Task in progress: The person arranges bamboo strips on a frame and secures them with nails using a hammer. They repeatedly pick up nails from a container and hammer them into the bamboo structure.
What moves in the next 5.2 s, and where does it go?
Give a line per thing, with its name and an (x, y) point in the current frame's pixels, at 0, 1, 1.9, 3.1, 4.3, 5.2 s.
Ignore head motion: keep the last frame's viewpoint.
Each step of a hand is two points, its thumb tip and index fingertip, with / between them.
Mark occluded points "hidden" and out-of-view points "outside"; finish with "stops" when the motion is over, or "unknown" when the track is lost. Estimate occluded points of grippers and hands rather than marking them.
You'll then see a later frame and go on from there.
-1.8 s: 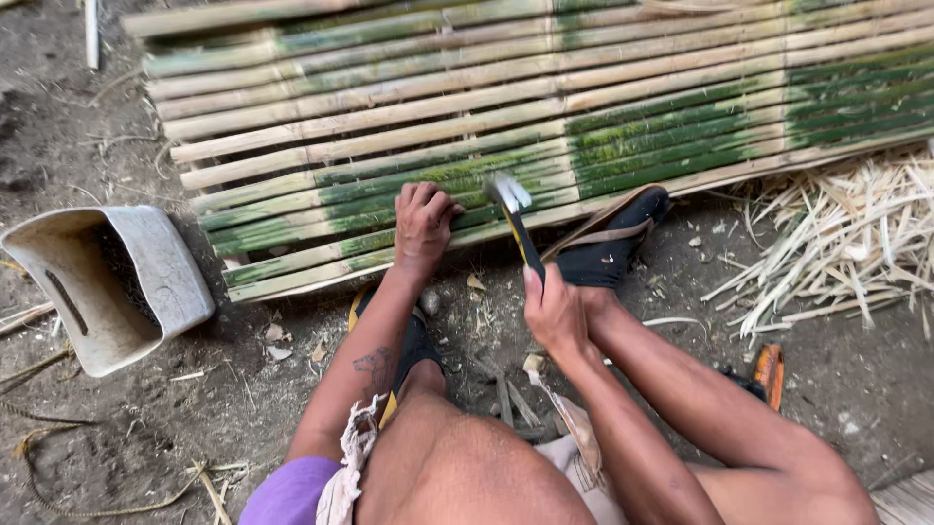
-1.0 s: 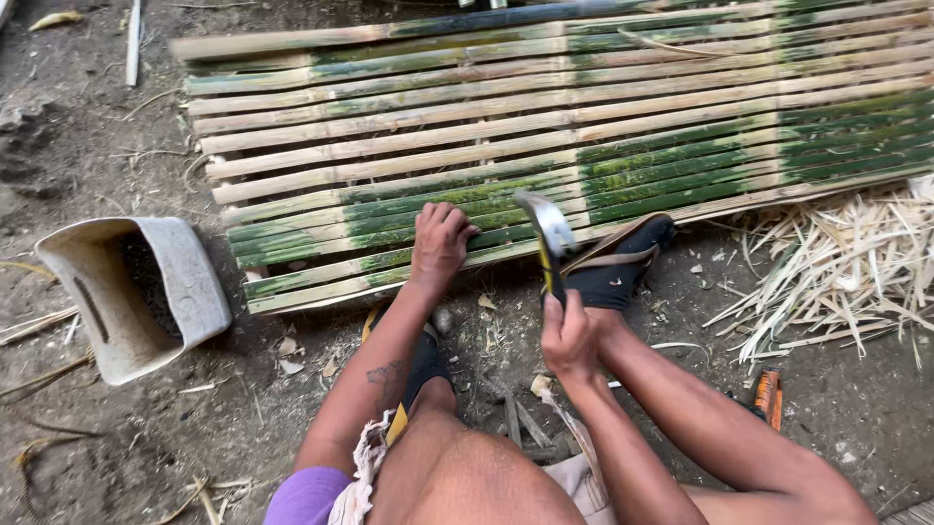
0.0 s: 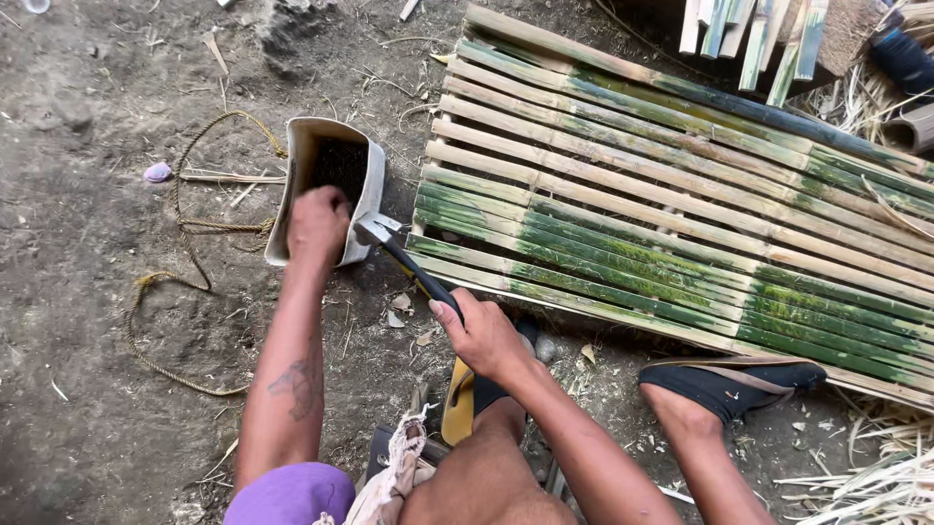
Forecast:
claw hammer with yellow and black handle: (409, 264) (478, 261) (481, 254) (530, 250) (481, 258) (471, 258)
left hand: (340, 207)/(343, 200) (339, 193)/(339, 190) (425, 210)/(425, 204) (487, 265)/(479, 221) (496, 289)/(499, 228) (482, 286)/(493, 239)
right hand: (436, 306)/(452, 315) (492, 304)/(498, 312) (493, 297)/(503, 313) (537, 293)/(552, 305) (489, 301)/(497, 308) (495, 289)/(504, 286)

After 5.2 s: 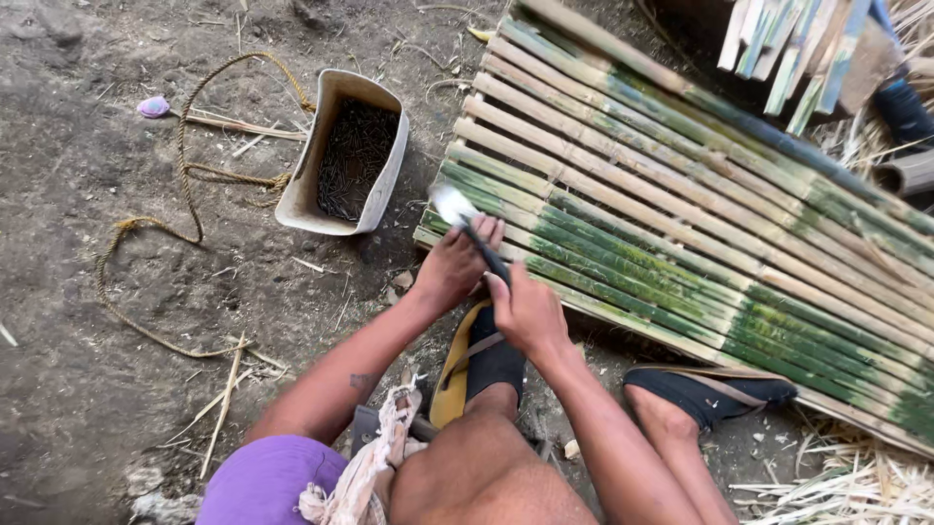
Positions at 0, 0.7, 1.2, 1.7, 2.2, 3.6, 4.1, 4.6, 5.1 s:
claw hammer with yellow and black handle: (480, 245) (487, 251) (590, 332) (634, 347) (659, 364) (643, 350) (643, 331) (678, 402) (639, 324)
left hand: (478, 275)/(497, 229) (367, 155)/(359, 149) (474, 198)/(461, 198) (627, 281)/(631, 276) (621, 282)/(623, 278) (583, 264)/(586, 246) (585, 262)/(587, 255) stops
right hand: (501, 278)/(509, 277) (499, 301)/(504, 316) (582, 374)/(568, 393) (617, 382)/(610, 391) (633, 397)/(620, 398) (629, 388)/(620, 398) (621, 379)/(618, 384) (641, 400)/(630, 395) (622, 359)/(617, 372)

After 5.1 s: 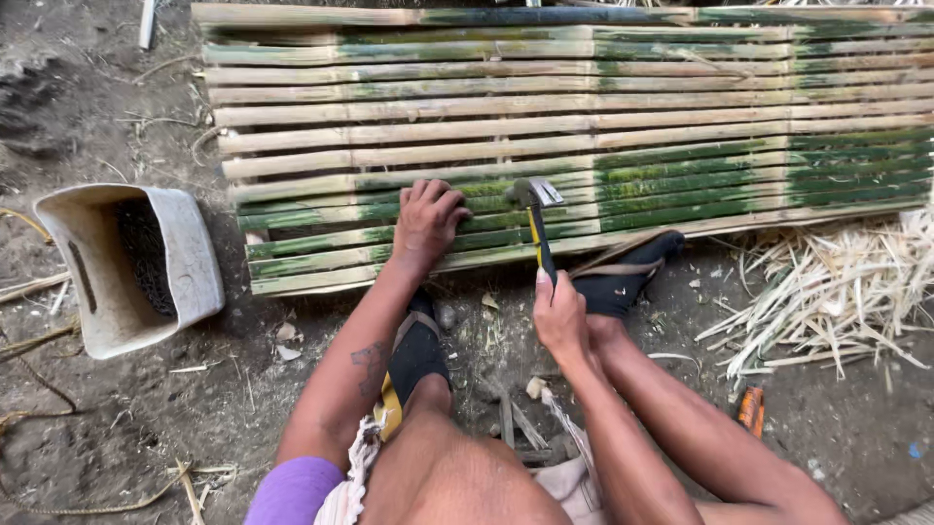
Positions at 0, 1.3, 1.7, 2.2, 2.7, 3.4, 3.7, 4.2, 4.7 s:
claw hammer with yellow and black handle: (539, 236) (338, 232) (355, 221) (334, 225) (413, 218) (348, 223) (331, 242) (327, 230) (347, 240)
left hand: (465, 211)/(459, 200) (250, 222)/(254, 235) (282, 212)/(279, 206) (290, 209)/(286, 200) (360, 222)/(341, 203) (397, 245)/(344, 199) (396, 238)/(347, 197) stops
right hand: (538, 275)/(545, 288) (362, 266)/(383, 267) (381, 256)/(402, 264) (363, 260)/(383, 268) (433, 253)/(455, 264) (378, 274)/(395, 282) (355, 268)/(365, 264) (355, 268)/(371, 267) (365, 264)/(368, 256)

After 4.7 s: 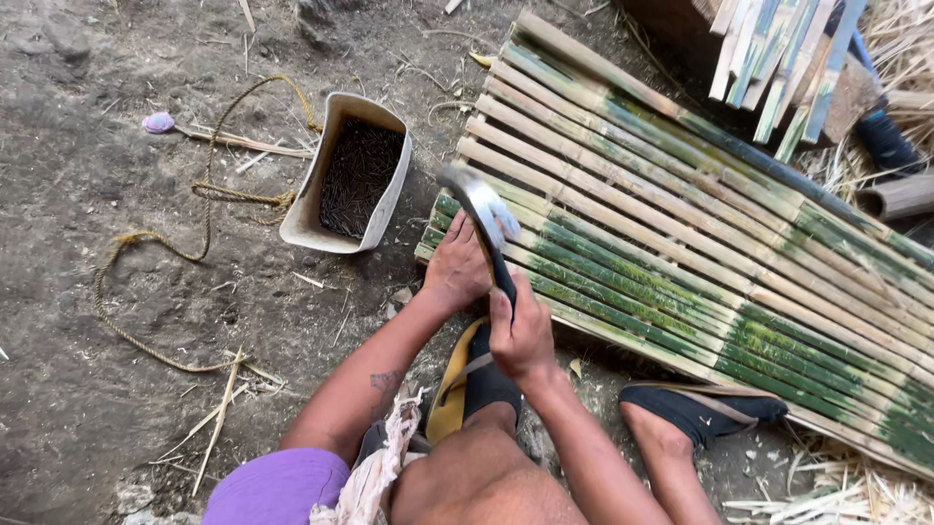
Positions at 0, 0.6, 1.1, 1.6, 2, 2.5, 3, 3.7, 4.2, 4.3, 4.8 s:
claw hammer with yellow and black handle: (493, 254) (490, 243) (481, 251) (573, 306) (651, 356) (655, 348) (671, 362) (625, 351) (662, 359) (686, 384) (706, 416)
left hand: (506, 268)/(498, 215) (369, 164)/(363, 150) (345, 160)/(342, 157) (527, 232)/(519, 231) (616, 273)/(621, 267) (619, 285)/(623, 283) (619, 283)/(623, 281) (579, 269)/(581, 257) (592, 267)/(596, 257) stops
right hand: (498, 284)/(499, 276) (498, 295)/(493, 318) (489, 302)/(486, 323) (567, 350)/(556, 368) (634, 395)/(623, 404) (637, 395)/(620, 403) (649, 399)/(633, 401) (620, 377)/(594, 383) (637, 403)/(614, 408) (655, 427)/(634, 424) (657, 427)/(648, 412)

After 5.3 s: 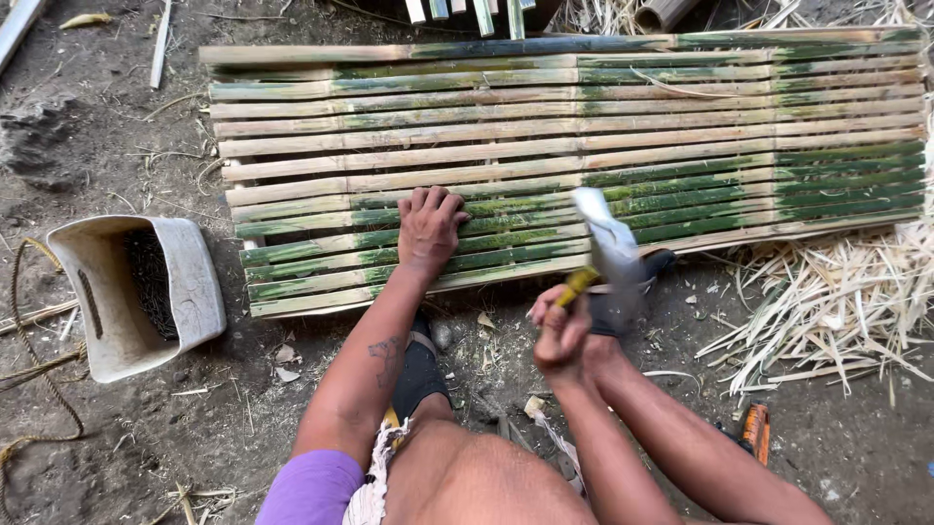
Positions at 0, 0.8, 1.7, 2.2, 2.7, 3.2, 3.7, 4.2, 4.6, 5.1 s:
claw hammer with yellow and black handle: (584, 279) (381, 249) (330, 241) (343, 232) (348, 233) (391, 202) (371, 234) (371, 234) (387, 224) (354, 233)
left hand: (464, 214)/(460, 205) (233, 257)/(221, 245) (258, 229)/(258, 232) (288, 218)/(287, 216) (289, 218)/(284, 215) (357, 231)/(336, 208) (290, 218)/(281, 214) (289, 216)/(286, 212) (359, 227)/(344, 211) (367, 239)/(342, 210)
right hand: (555, 305)/(549, 303) (406, 305)/(411, 285) (364, 288)/(371, 275) (374, 272)/(391, 291) (380, 270)/(396, 278) (411, 241)/(435, 254) (398, 272)/(415, 284) (398, 274)/(417, 287) (412, 263)/(433, 277) (384, 278)/(402, 298)

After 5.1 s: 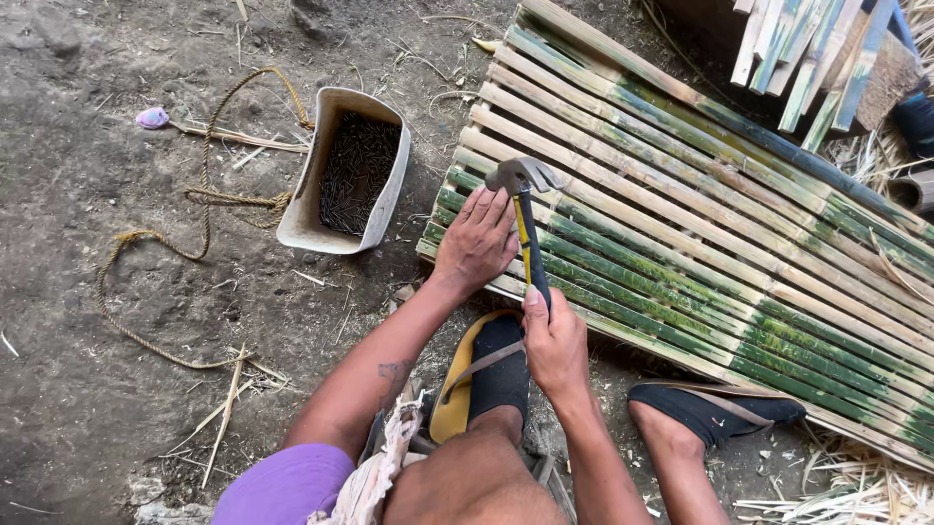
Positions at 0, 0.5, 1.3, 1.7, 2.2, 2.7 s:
claw hammer with yellow and black handle: (527, 232) (541, 241) (544, 230) (499, 246) (499, 240) (512, 247)
left hand: (516, 235)/(511, 196) (510, 232)/(512, 198) (452, 247)/(463, 227) (376, 178)/(374, 161) (365, 175)/(359, 161) (358, 154)/(349, 156)
right hand: (532, 290)/(528, 313) (526, 292)/(522, 294) (533, 281)/(526, 288) (510, 287)/(515, 295) (509, 285)/(511, 305) (523, 297)/(518, 317)

